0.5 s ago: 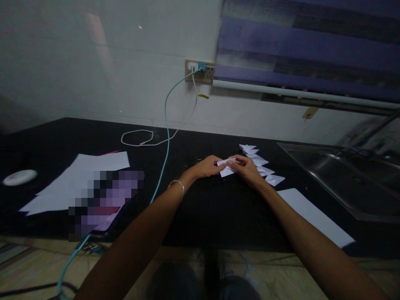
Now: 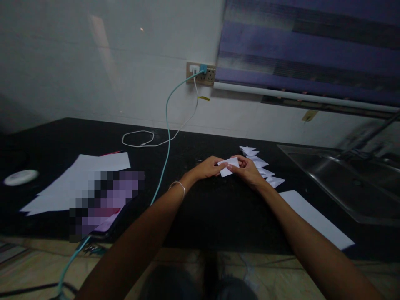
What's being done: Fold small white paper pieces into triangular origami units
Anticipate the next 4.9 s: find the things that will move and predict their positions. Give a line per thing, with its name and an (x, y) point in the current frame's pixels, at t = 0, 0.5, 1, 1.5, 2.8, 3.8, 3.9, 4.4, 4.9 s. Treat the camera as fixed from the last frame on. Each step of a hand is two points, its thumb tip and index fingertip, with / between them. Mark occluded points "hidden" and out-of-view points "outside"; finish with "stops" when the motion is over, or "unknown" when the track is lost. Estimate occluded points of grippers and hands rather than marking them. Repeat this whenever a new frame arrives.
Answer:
left hand: (230, 164)/(225, 172) (229, 162)/(227, 166) (226, 160)/(228, 158) (223, 158)/(223, 155) (222, 162)/(226, 164) (223, 161)/(224, 165) stops
right hand: (229, 168)/(228, 161) (230, 165)/(230, 167) (232, 162)/(228, 159) (231, 162)/(228, 156) (230, 165)/(226, 163) (226, 172)/(220, 169) (226, 172)/(220, 169) (227, 168)/(225, 161) (228, 167)/(226, 164)

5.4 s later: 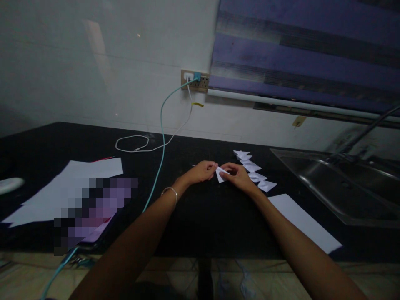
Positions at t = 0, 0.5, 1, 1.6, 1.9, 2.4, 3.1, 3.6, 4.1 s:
left hand: (220, 166)/(215, 175) (222, 170)/(216, 176) (222, 171)/(218, 178) (221, 171)/(217, 177) (221, 170)/(216, 180) (221, 169)/(218, 174) (221, 166)/(223, 168) (221, 167)/(220, 170) (223, 169)/(220, 174)

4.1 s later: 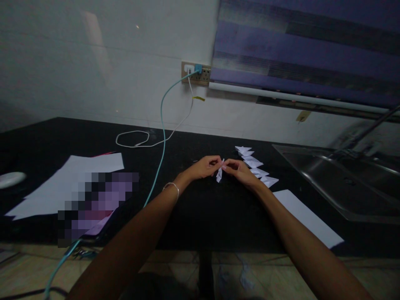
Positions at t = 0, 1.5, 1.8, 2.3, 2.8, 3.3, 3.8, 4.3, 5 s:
small white folded paper: (221, 171) (218, 180) (219, 180) (221, 174) (218, 170) (219, 169) (220, 173) (223, 181) (224, 170)
left hand: (225, 165)/(221, 169) (224, 168)/(221, 176) (223, 168)/(217, 176) (224, 174)/(217, 180) (222, 170)/(216, 176) (223, 165)/(215, 177) (224, 171)/(212, 179) (227, 171)/(213, 178) (225, 164)/(215, 177)

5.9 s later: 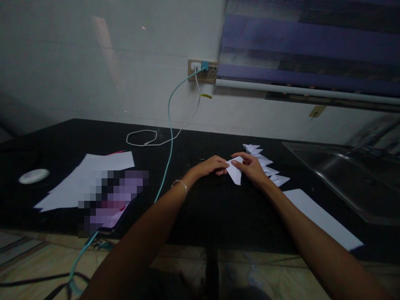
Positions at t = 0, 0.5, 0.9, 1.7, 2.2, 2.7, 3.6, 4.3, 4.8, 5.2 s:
small white folded paper: (234, 170) (233, 164) (231, 159) (234, 166) (232, 157) (232, 157) (228, 170) (229, 170) (229, 167) (230, 164)
left hand: (233, 165)/(224, 174) (232, 159)/(224, 170) (230, 156)/(223, 168) (232, 162)/(225, 173) (229, 156)/(224, 167) (232, 162)/(228, 168) (227, 167)/(224, 162) (228, 167)/(226, 167) (228, 167)/(228, 165) (227, 163)/(227, 161)
right hand: (233, 162)/(232, 157) (234, 159)/(235, 147) (235, 159)/(236, 145) (238, 157)/(240, 154) (232, 163)/(232, 159) (233, 160)/(232, 162) (228, 170)/(227, 170) (230, 170)/(229, 169) (232, 166)/(232, 165) (234, 165)/(233, 160)

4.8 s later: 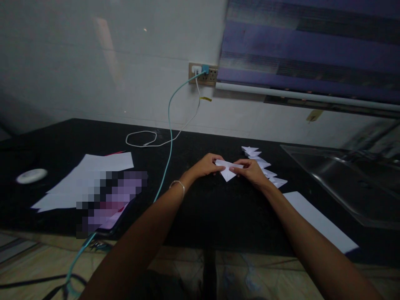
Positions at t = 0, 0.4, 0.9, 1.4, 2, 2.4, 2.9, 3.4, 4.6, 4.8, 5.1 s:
small white folded paper: (227, 169) (228, 166) (228, 165) (230, 163) (227, 167) (228, 167) (227, 169) (228, 163) (228, 160) stops
left hand: (226, 169)/(226, 167) (225, 165)/(226, 163) (224, 166)/(228, 163) (224, 156)/(228, 157) (230, 167)/(226, 174) (229, 166)/(227, 171) (229, 169)/(226, 174) (225, 162)/(222, 170) (224, 161)/(224, 156) (225, 161)/(225, 162) (226, 159)/(226, 160)
right hand: (230, 168)/(231, 167) (233, 167)/(232, 162) (233, 165)/(230, 161) (235, 165)/(231, 161) (234, 168)/(228, 166) (238, 161)/(233, 154) (231, 167)/(232, 163) (235, 162)/(232, 160) (232, 163)/(233, 154) (232, 163)/(231, 159) (234, 159)/(232, 158)

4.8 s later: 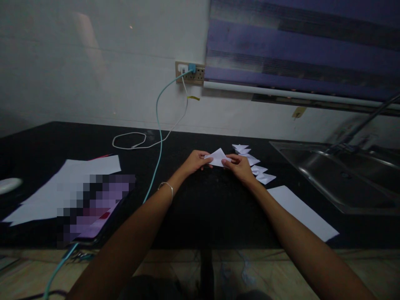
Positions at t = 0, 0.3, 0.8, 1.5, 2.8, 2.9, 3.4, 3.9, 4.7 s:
left hand: (215, 159)/(215, 161) (215, 158)/(217, 158) (213, 156)/(212, 151) (214, 160)/(214, 159) (216, 156)/(218, 156) (217, 156)/(219, 156) (216, 156)/(218, 158) (215, 155)/(215, 156) (214, 155)/(210, 153)

